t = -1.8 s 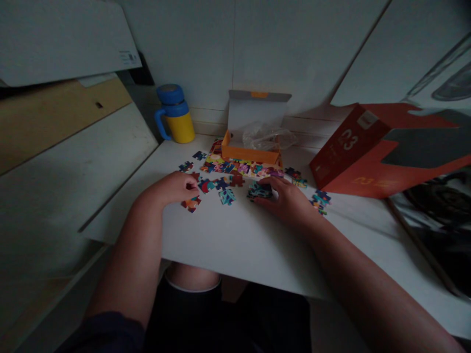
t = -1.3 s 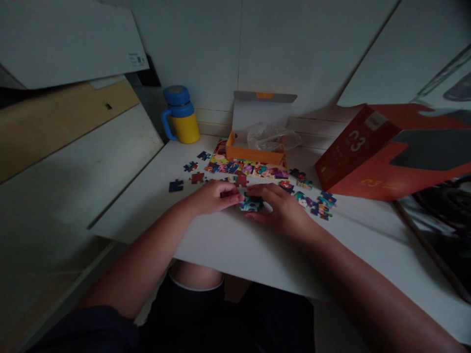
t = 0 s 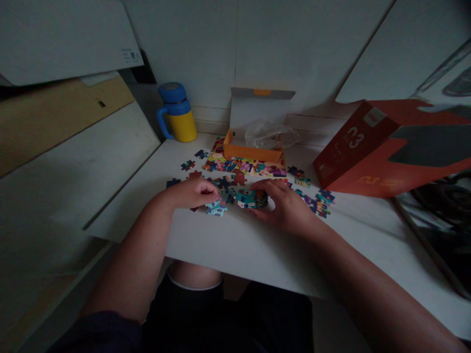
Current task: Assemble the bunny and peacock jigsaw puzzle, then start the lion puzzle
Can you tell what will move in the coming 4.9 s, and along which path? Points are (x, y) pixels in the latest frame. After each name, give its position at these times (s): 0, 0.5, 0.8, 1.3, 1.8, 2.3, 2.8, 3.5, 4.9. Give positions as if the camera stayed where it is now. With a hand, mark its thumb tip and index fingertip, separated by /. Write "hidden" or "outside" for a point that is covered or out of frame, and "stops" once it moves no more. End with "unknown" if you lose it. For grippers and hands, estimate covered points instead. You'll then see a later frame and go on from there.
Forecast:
teal and white bunny puzzle piece: (246, 199) (243, 201) (244, 200) (240, 199) (233, 214) (234, 218) stops
stack of colorful puzzle pieces: (255, 199) (253, 201) (253, 200) (258, 198) (255, 197) (262, 206) (271, 208) (295, 215) hidden
left hand: (221, 201)/(212, 206) (238, 210)/(234, 198) (240, 212)/(242, 193) (234, 206)/(233, 193) (235, 211)/(234, 200) (233, 222)/(232, 221) (233, 221)/(230, 217) (233, 220)/(229, 216) (235, 216)/(229, 216)
right hand: (253, 209)/(250, 192) (250, 212)/(247, 193) (250, 210)/(248, 192) (254, 206)/(253, 192) (255, 206)/(253, 193) (261, 215)/(256, 201) (272, 221)/(261, 195) (293, 228)/(287, 208) (251, 200)/(253, 183)

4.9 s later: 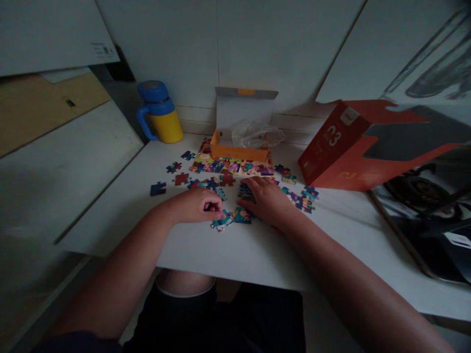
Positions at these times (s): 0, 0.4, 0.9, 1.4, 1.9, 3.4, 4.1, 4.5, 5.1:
stack of dark blue puzzle pieces: (247, 190) (252, 191) (270, 177) (259, 191) (269, 188) (293, 183) (286, 191) (295, 188) (279, 192)
left hand: (224, 218)/(218, 218) (224, 216)/(216, 218) (224, 213)/(217, 216) (223, 208)/(217, 212) (232, 200)/(229, 200) (246, 195)/(247, 188) (256, 202)/(258, 202) (258, 202)/(259, 204) (254, 202)/(258, 199)
right hand: (240, 201)/(241, 183) (246, 197)/(249, 186) (260, 183)/(264, 171) (251, 197)/(251, 185) (262, 196)/(266, 182) (285, 191)/(290, 179) (281, 203)/(279, 189) (281, 198)/(286, 185) (270, 205)/(274, 193)

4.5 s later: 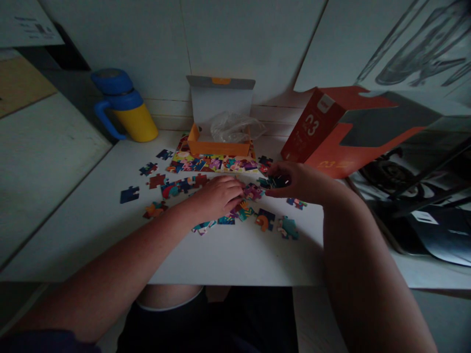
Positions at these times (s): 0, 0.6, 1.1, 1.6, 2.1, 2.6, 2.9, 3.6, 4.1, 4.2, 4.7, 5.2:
stack of dark blue puzzle pieces: (277, 181) (262, 188) (281, 186) (284, 196) (286, 191) (281, 191) (278, 188) (145, 236) (164, 245) (167, 248) (170, 257) hidden
pink puzzle piece: (252, 191) (246, 193) (241, 194) (237, 193) (216, 189) (106, 236) (93, 224) (86, 222) stops
dark teal and yellow puzzle piece: hidden hidden hidden hidden hidden hidden hidden (126, 246) (111, 250) (111, 251) (152, 234) (124, 242)
left hand: (241, 200)/(243, 201) (238, 200)/(242, 197) (237, 199)/(238, 197) (231, 200)/(231, 195) (210, 195)/(203, 189) (100, 247)/(87, 246) (91, 236)/(84, 236) (105, 267)/(119, 248) (94, 267)/(110, 252) (103, 267)/(118, 251) (146, 260)/(160, 244) (120, 274)/(129, 262)
right hand: (264, 194)/(268, 179) (253, 201)/(258, 188) (271, 199)/(271, 184) (280, 214)/(276, 195) (278, 206)/(274, 190) (272, 206)/(271, 191) (266, 202)/(267, 186) (137, 252)/(139, 227) (163, 259)/(160, 237) (165, 261)/(163, 237) (172, 258)/(162, 253) (325, 223)/(325, 220)

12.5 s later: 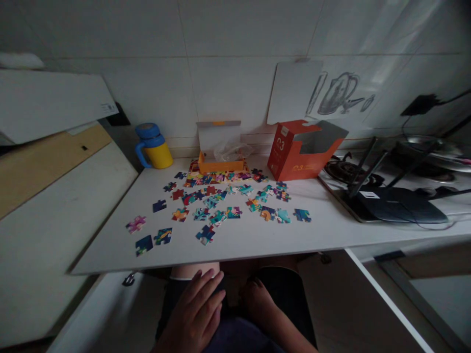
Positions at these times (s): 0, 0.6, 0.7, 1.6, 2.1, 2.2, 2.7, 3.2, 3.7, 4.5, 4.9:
teal and white bunny puzzle piece: (217, 218) hidden hidden (218, 226) (219, 229) (219, 230) (221, 234) stops
turquoise puzzle piece with pale edge: (283, 216) (283, 216) (283, 216) (283, 216) (283, 216) (283, 216) (283, 216) (284, 218) (285, 219) (277, 221) (233, 231)
left hand: (214, 302)/(226, 294) (245, 243)/(243, 219) (241, 243)/(239, 219) (211, 237)/(214, 234) (211, 238)/(215, 232) (212, 238)/(214, 231) (214, 241)/(215, 238) stops
right hand: (240, 300)/(241, 298) (240, 292)/(241, 292) (240, 291)/(241, 292) (240, 292)/(241, 292) (240, 292)/(239, 295) (240, 302)/(237, 305) (285, 216)/(288, 205) (280, 220)/(289, 215) (280, 225)/(292, 217) (278, 226)/(282, 219) (239, 234)/(238, 227)

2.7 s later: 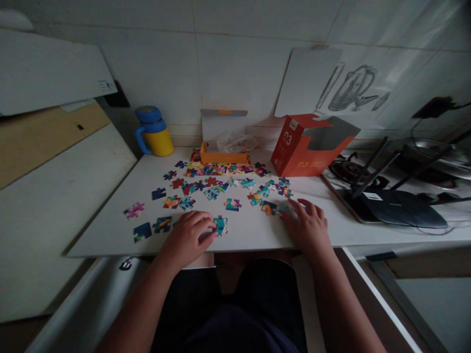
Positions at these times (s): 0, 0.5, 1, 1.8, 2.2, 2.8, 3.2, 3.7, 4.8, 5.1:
turquoise puzzle piece with pale edge: (284, 210) (286, 214) (286, 215) (279, 216) (234, 223) stops
purple multicolored puzzle piece: (285, 191) (285, 191) (285, 191) (285, 191) (285, 191) (285, 191) (285, 191) (285, 191) (283, 187) (274, 186)
right hand: (286, 212)/(290, 201) (280, 216)/(291, 211) (281, 220)/(293, 213) (279, 220)/(283, 214) (238, 226)/(238, 220) (235, 226)/(236, 225) (232, 231)/(229, 228) (237, 225)/(232, 223) (277, 184)/(280, 180) (268, 187)/(270, 179)

